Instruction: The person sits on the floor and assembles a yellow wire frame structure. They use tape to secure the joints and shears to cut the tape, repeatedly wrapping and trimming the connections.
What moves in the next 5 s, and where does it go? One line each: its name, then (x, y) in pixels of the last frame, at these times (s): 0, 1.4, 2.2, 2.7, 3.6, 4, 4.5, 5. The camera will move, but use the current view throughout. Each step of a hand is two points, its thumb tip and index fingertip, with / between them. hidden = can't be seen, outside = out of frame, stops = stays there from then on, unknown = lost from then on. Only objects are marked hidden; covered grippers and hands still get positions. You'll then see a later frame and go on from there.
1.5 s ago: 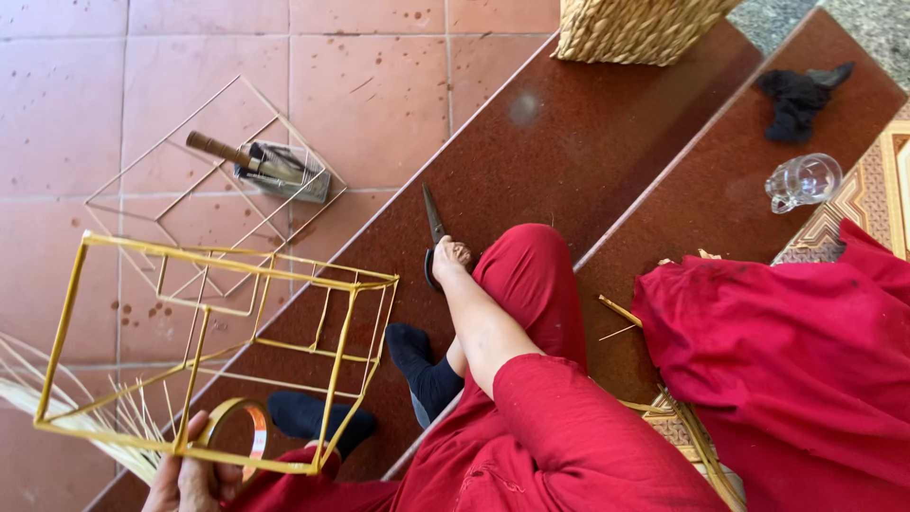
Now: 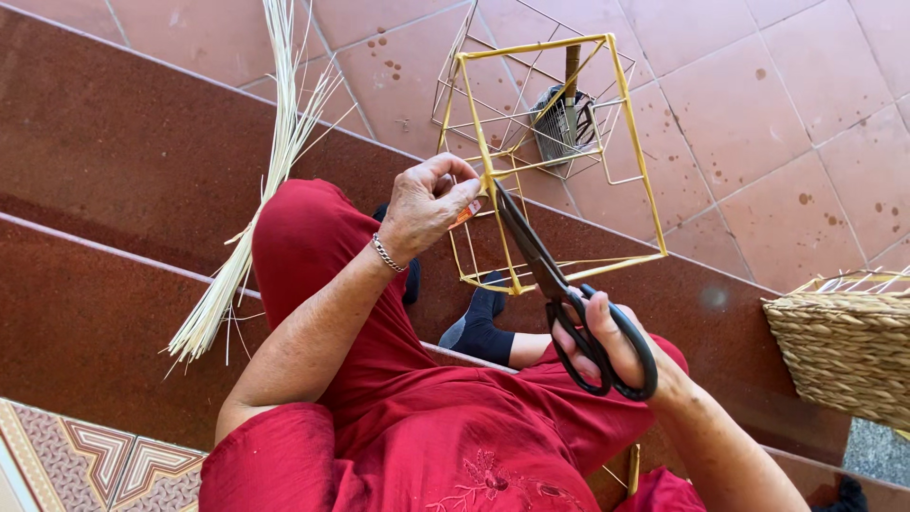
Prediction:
yellow taped wire frame: (547, 164) (558, 172) (581, 166) (543, 160) (558, 182) (604, 175) (639, 178) (584, 186)
black-handled shears: (562, 296) (754, 277) (590, 290) (604, 294) stops
roll of yellow tape: (464, 210) (486, 278) (536, 239) (524, 148) (542, 180) (596, 270) (596, 266) (486, 241)
left hand: (476, 185)/(476, 185) (483, 278)/(484, 274) (530, 221)/(529, 218) (526, 99)/(521, 100) (552, 148)/(552, 150) (583, 264)/(591, 260) (568, 273)/(579, 255) (493, 242)/(510, 230)
right hand: (601, 298)/(570, 342) (772, 356)/(715, 276) (568, 293)/(579, 295) (562, 264)/(555, 267) (608, 286)/(609, 271) (605, 279)/(615, 268) (630, 280)/(635, 282) (658, 253)/(654, 252)

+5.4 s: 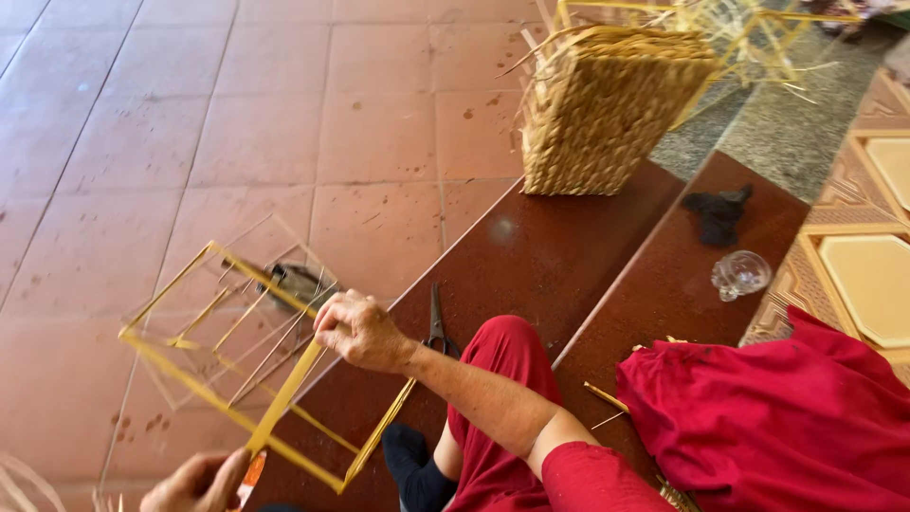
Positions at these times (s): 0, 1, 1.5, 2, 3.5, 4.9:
yellow taped wire frame: (263, 370) (265, 371) (269, 372) (269, 374) (301, 371) (294, 388)
roll of yellow tape: (247, 478) hidden hidden hidden (235, 433) (317, 360)
left hand: (247, 457)/(239, 463) (237, 423)/(214, 448) (236, 418)/(215, 443) (232, 425)/(213, 425) (249, 428)/(220, 414) (307, 364)/(317, 364)
right hand: (320, 337)/(328, 336) (310, 313)/(313, 316) (310, 313)/(316, 315) (304, 317)/(303, 315) (247, 407)/(245, 401) (333, 311)/(338, 312)

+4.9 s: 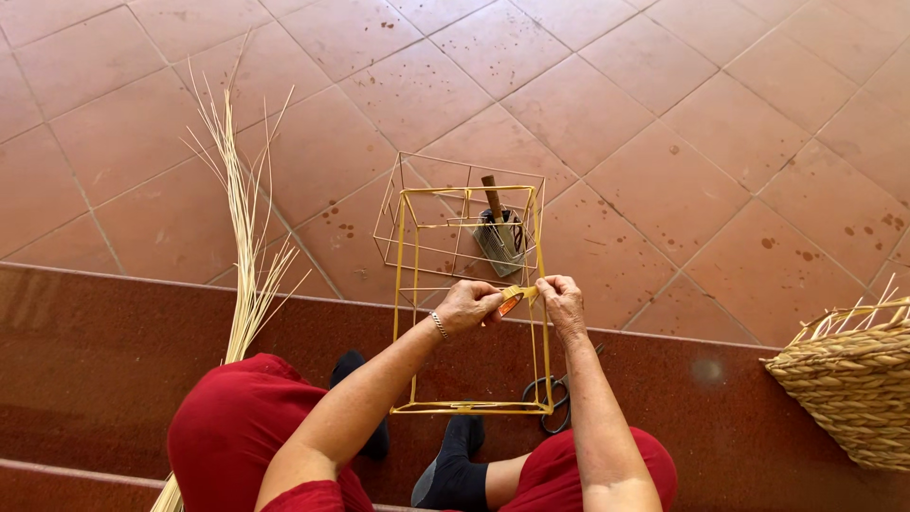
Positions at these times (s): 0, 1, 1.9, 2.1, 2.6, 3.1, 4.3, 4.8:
yellow taped wire frame: (471, 299) (476, 283) (474, 289) (474, 299) (481, 298) (439, 309) (444, 338) (469, 349)
roll of yellow tape: (508, 300) (385, 298) (361, 288) (365, 293) (363, 307) (357, 330) (417, 333) (467, 347)
left hand: (502, 296)/(504, 302) (419, 278)/(383, 269) (410, 290)/(408, 285) (414, 288)/(413, 289) (423, 293)/(413, 285) (433, 308)/(426, 300) (486, 328)/(483, 322) (520, 338)/(516, 325)
right hand: (541, 279)/(541, 283) (542, 277)/(546, 282) (531, 290)/(536, 288) (534, 296)/(540, 296) (549, 286)/(552, 286) (483, 300)/(475, 288) (487, 315)/(475, 318) (527, 335)/(512, 330)

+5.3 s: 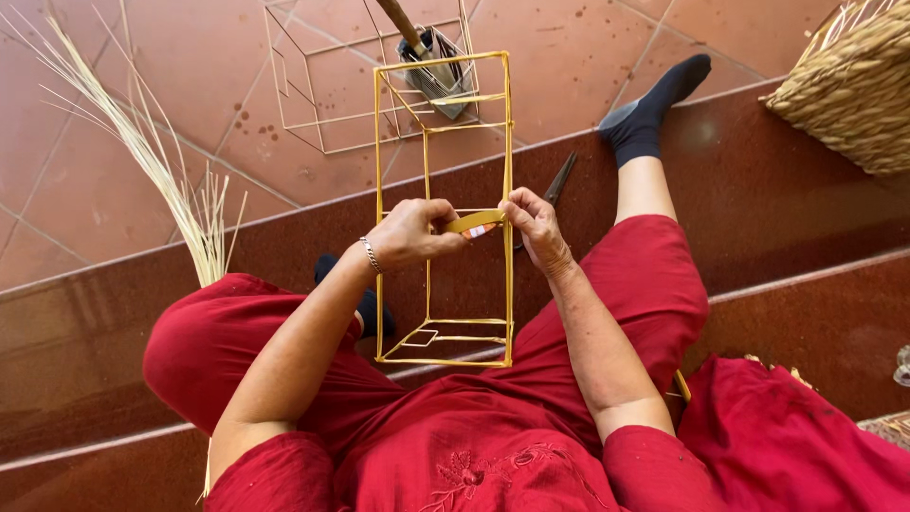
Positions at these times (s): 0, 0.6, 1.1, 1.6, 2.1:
yellow taped wire frame: (445, 210) (457, 213) (460, 218) (463, 211) (465, 211)
roll of yellow tape: (475, 223) (411, 235) (362, 245) (340, 220) (347, 216)
left hand: (460, 241)/(451, 228) (443, 222)/(425, 215) (400, 228)/(363, 223) (405, 223)/(400, 218) (410, 215)/(409, 214)
right hand: (511, 202)/(506, 206) (517, 205)/(526, 210) (514, 217)/(524, 220) (507, 217)/(523, 202) (521, 203)/(522, 207)

